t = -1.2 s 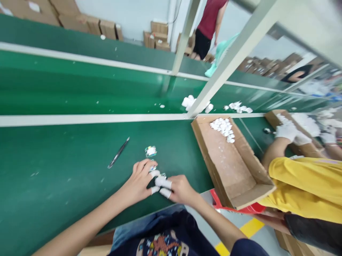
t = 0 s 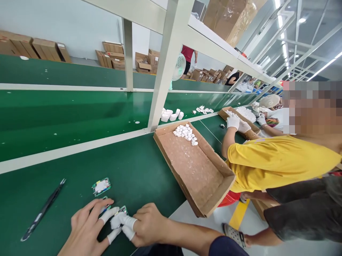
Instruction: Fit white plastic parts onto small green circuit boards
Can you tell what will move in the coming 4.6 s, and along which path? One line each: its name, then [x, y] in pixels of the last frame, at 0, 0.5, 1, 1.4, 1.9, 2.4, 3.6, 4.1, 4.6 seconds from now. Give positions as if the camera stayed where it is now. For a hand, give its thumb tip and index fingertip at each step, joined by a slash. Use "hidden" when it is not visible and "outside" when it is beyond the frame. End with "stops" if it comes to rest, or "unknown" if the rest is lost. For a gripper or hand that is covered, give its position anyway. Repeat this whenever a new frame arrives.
small green circuit board: [121, 215] [120, 217] [88, 195] [58, 145] [122, 152] stops
small green circuit board: [105, 210] [105, 210] [105, 210] [105, 210] [105, 210] [104, 224] [111, 226] stops
white plastic cap: [118, 219] [118, 219] [86, 197] [57, 144] [123, 151] stops
left hand: [113, 223]/[116, 213] [109, 225]/[116, 213] [95, 196]/[97, 186] [74, 144]/[65, 140] [90, 229]/[89, 217] [99, 229]/[103, 218] [108, 232]/[108, 222] [108, 231]/[110, 218] [108, 230]/[111, 215]
right hand: [126, 237]/[133, 228] [122, 243]/[127, 232] [129, 234]/[119, 226] [128, 249]/[114, 245] [199, 148]/[198, 145] [200, 149]/[202, 145] unknown

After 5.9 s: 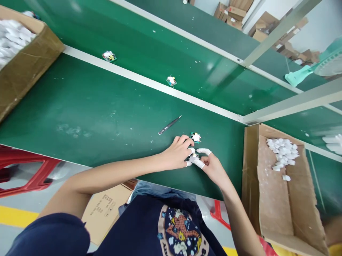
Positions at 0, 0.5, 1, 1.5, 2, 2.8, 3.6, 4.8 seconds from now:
right hand: [193, 159]/[195, 154] [194, 157]/[194, 154] [195, 163]/[195, 155] [195, 162]/[194, 156] [195, 162]/[196, 159] [195, 154]/[194, 155] [192, 161]/[193, 155] [194, 166]/[194, 168]

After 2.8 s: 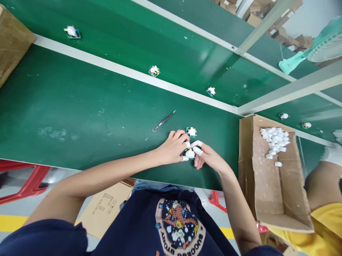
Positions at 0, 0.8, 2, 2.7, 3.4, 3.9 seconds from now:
small green circuit board: [190, 153] [190, 153] [186, 156] [184, 161] [182, 153] [181, 153]
small green circuit board: [72, 32] [72, 32] [72, 32] [72, 32] [154, 97] [157, 82]
white plastic cap: [190, 154] [190, 153] [187, 155] [184, 161] [182, 153] [182, 154]
left hand: [185, 155]/[186, 148] [186, 155]/[187, 148] [184, 160]/[184, 150] [171, 198]/[169, 184] [163, 88]/[156, 78] [158, 87]/[154, 78]
right hand: [191, 149]/[190, 150] [189, 156]/[190, 150] [191, 160]/[191, 162] [190, 165]/[192, 168] [184, 159]/[184, 158] [188, 159]/[185, 160]

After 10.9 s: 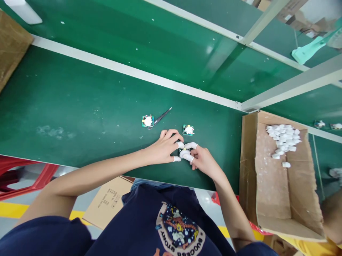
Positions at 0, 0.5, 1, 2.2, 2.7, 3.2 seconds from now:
small green circuit board: [184, 153] [184, 153] [183, 155] [185, 152] [193, 133] [201, 67]
white plastic cap: [184, 154] [184, 154] [183, 155] [184, 152] [192, 133] [202, 66]
left hand: [179, 157]/[179, 150] [179, 156]/[180, 151] [180, 156]/[183, 150] [178, 158]/[188, 147] [193, 140]/[196, 127] [211, 67]/[199, 66]
right hand: [183, 155]/[184, 150] [192, 162]/[187, 155] [188, 159]/[186, 153] unknown

